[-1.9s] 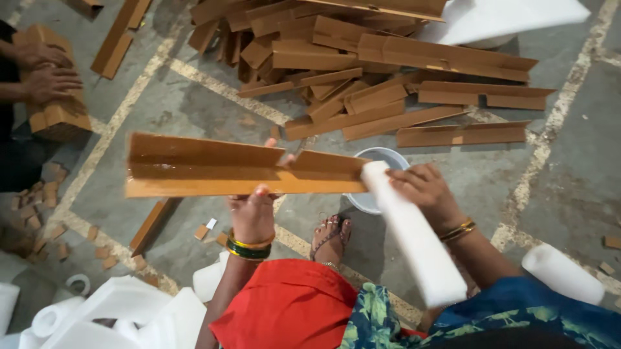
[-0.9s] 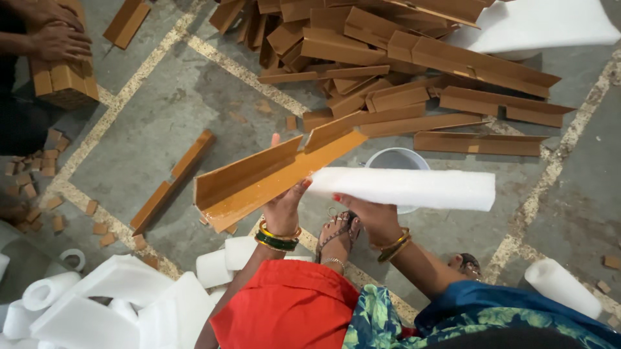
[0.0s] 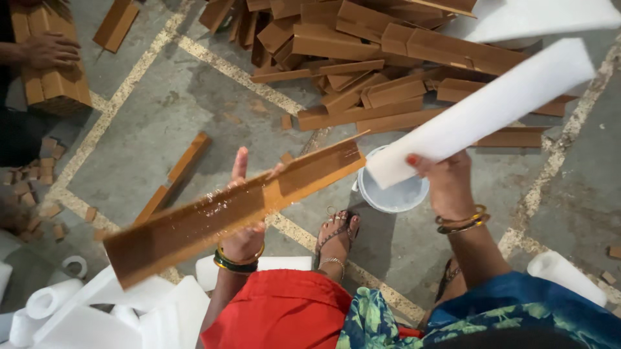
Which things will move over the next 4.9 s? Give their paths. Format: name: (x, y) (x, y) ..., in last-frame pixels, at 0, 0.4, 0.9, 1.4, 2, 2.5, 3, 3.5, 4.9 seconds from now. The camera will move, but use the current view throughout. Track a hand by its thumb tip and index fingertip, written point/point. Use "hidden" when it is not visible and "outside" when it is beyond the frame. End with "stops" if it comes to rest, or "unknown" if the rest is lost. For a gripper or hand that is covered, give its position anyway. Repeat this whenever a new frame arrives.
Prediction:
notched brown cardboard angle strip: (243, 208) (188, 189) (134, 169) (135, 168) (146, 180) (136, 177) stops
long white foam strip: (480, 113) (435, 117) (421, 120) (417, 116) (431, 121) (457, 127) (534, 146) (535, 151) (531, 147)
left hand: (259, 228)/(242, 177) (167, 213)/(175, 198) (116, 181)/(126, 179) (126, 175)/(136, 168) (104, 196)/(97, 224) (279, 135)/(266, 127) (344, 190)/(338, 172) (346, 194)/(342, 169) (320, 116)/(317, 119)
right hand: (415, 157)/(422, 140) (407, 138)/(417, 121) (404, 136)/(412, 121) (404, 127)/(410, 122) (418, 132)/(427, 128) (443, 132)/(457, 122) (472, 169)/(481, 162) (470, 175)/(477, 172) (471, 171)/(480, 166)

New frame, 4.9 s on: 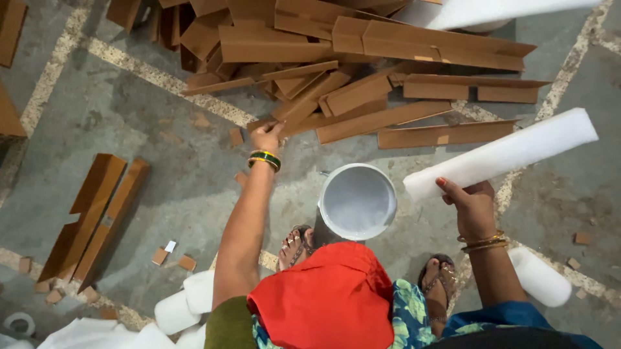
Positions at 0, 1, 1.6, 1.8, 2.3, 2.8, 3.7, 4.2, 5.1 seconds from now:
notched brown cardboard angle strip: (318, 118) (262, 181) (242, 165) (261, 173) (218, 160) (133, 169) (196, 161) (247, 184) (266, 199)
long white foam strip: (502, 154) (491, 162) (491, 160) (494, 161) (423, 162) (386, 145) (413, 171) (426, 274) (395, 283)
left hand: (284, 121)/(282, 123) (274, 186)/(263, 177) (252, 174)/(243, 162) (254, 170)/(248, 157) (242, 203)/(236, 182) (199, 208)/(187, 173) (238, 185)/(234, 162) (289, 209)/(281, 199) (308, 218)/(294, 192)
right hand: (442, 181)/(451, 175) (421, 196)/(428, 188) (424, 198)/(432, 189) (425, 199)/(433, 190) (371, 200)/(381, 198) (354, 188)/(361, 171) (398, 190)/(389, 175) (370, 236)/(384, 222) (348, 235)/(363, 222)

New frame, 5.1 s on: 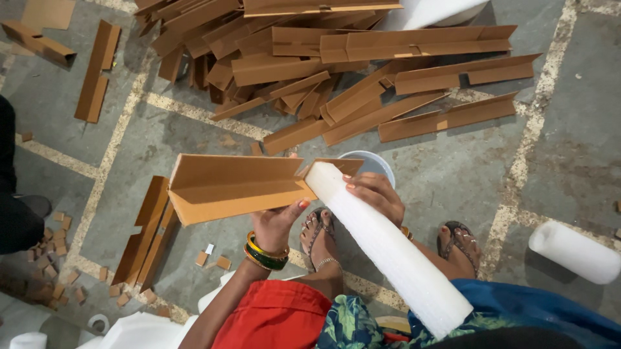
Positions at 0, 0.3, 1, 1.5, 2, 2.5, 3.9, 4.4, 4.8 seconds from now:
notched brown cardboard angle strip: (264, 184) (260, 186) (251, 181) (243, 181) (231, 182) (218, 185) (240, 196) (215, 206) (202, 212)
long white foam strip: (386, 247) (384, 246) (393, 242) (385, 241) (390, 241) (400, 221) (365, 258) (350, 237) (377, 194)
left hand: (305, 200)/(291, 178) (302, 196)/(289, 181) (291, 197)/(280, 188) (280, 192)/(269, 182) (267, 194)/(261, 190) (240, 197)/(238, 183) (291, 205)/(271, 167) (265, 209)/(249, 166) (249, 216)/(239, 170)
right hand: (339, 209)/(347, 192) (340, 209)/(346, 192) (344, 209)/(351, 189) (347, 201)/(354, 185) (341, 205)/(349, 188) (359, 186)/(368, 169) (324, 211)/(329, 193) (330, 199)/(333, 176) (362, 162)/(364, 150)

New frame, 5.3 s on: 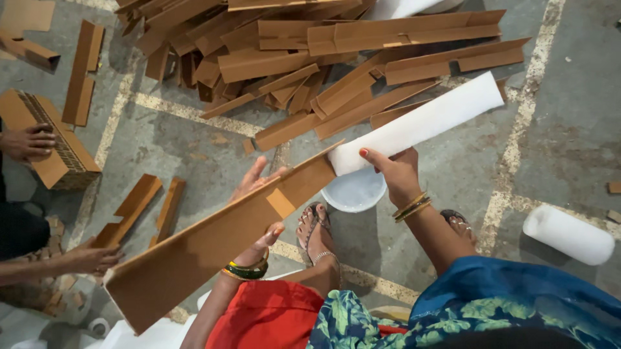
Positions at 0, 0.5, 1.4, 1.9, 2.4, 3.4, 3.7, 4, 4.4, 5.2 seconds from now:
notched brown cardboard angle strip: (228, 236) (237, 237) (225, 232) (216, 238) (236, 245) (222, 190) (214, 182) (196, 183) (177, 189) (296, 159)
long white foam strip: (417, 123) (400, 127) (394, 117) (399, 113) (399, 130) (377, 151) (384, 141) (360, 157) (414, 150) (422, 191)
left hand: (283, 229)/(264, 180) (301, 227)/(277, 177) (281, 228)/(262, 175) (279, 238)/(260, 180) (298, 234)/(274, 186) (191, 216)/(205, 171) (184, 199)/(211, 165) (175, 205)/(198, 168) (179, 208)/(191, 176) (314, 184)/(313, 170)
right hand: (361, 153)/(369, 153) (347, 166)/(344, 165) (340, 163)/(345, 159) (349, 156)/(353, 154) (325, 179)/(329, 172) (369, 181)/(373, 165) (375, 182)/(379, 167) (369, 195)/(371, 172) (394, 186)/(390, 167) (340, 180)/(339, 148)

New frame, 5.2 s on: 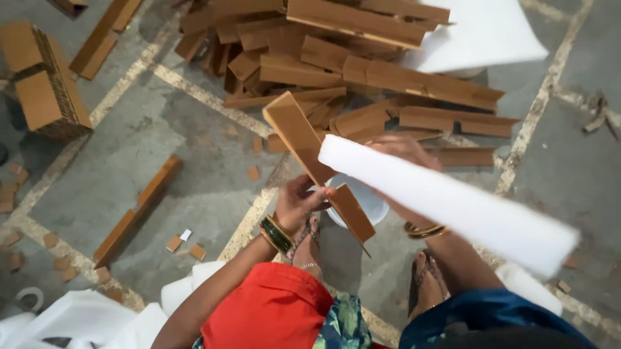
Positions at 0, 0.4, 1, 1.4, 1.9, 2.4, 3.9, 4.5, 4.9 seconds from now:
notched brown cardboard angle strip: (315, 165) (308, 142) (323, 146) (309, 162) (298, 179) (313, 151) (304, 163) (295, 166) (284, 183)
long white foam strip: (441, 202) (399, 227) (400, 229) (398, 238) (372, 239) (369, 243) (374, 247) (379, 247) (415, 244)
left hand: (328, 190)/(327, 179) (342, 194)/(335, 174) (347, 190)/(343, 167) (345, 190)/(340, 166) (344, 194)/(335, 148) (336, 183)/(334, 153) (341, 205)/(346, 184) (336, 209)/(335, 175) (329, 215)/(322, 172)
right hand: (369, 182)/(377, 153) (344, 194)/(363, 173) (356, 208)/(369, 190) (358, 224)/(388, 194) (362, 212)/(369, 203) (354, 229)/(377, 213) (358, 234)/(368, 234) (356, 228)/(371, 230) (381, 224)/(384, 209)

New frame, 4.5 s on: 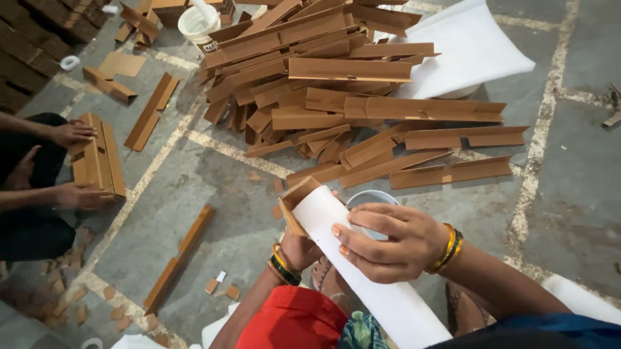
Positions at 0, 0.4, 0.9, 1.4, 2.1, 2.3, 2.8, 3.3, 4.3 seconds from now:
notched brown cardboard angle strip: (297, 200) (288, 216) (288, 213) (308, 198) (282, 213) (287, 215) (273, 213) (286, 208) (239, 228)
long white foam strip: (367, 267) (414, 265) (393, 269) (392, 266) (401, 261) (391, 267) (365, 268) (403, 274) (391, 208)
left hand: (340, 237)/(334, 205) (332, 244)/(321, 203) (334, 237)/(317, 192) (331, 219)/(331, 194) (332, 230)/(316, 189) (338, 235)/(321, 192) (337, 220)/(335, 192) (341, 242)/(329, 203) (295, 227)/(274, 202)
right hand: (345, 250)/(356, 250) (379, 247)/(379, 231) (352, 240)/(358, 224) (333, 253)/(344, 230) (352, 241)/(355, 219) (352, 237)/(356, 223) (326, 243)/(331, 237) (363, 246)/(350, 235) (378, 240)/(379, 226)

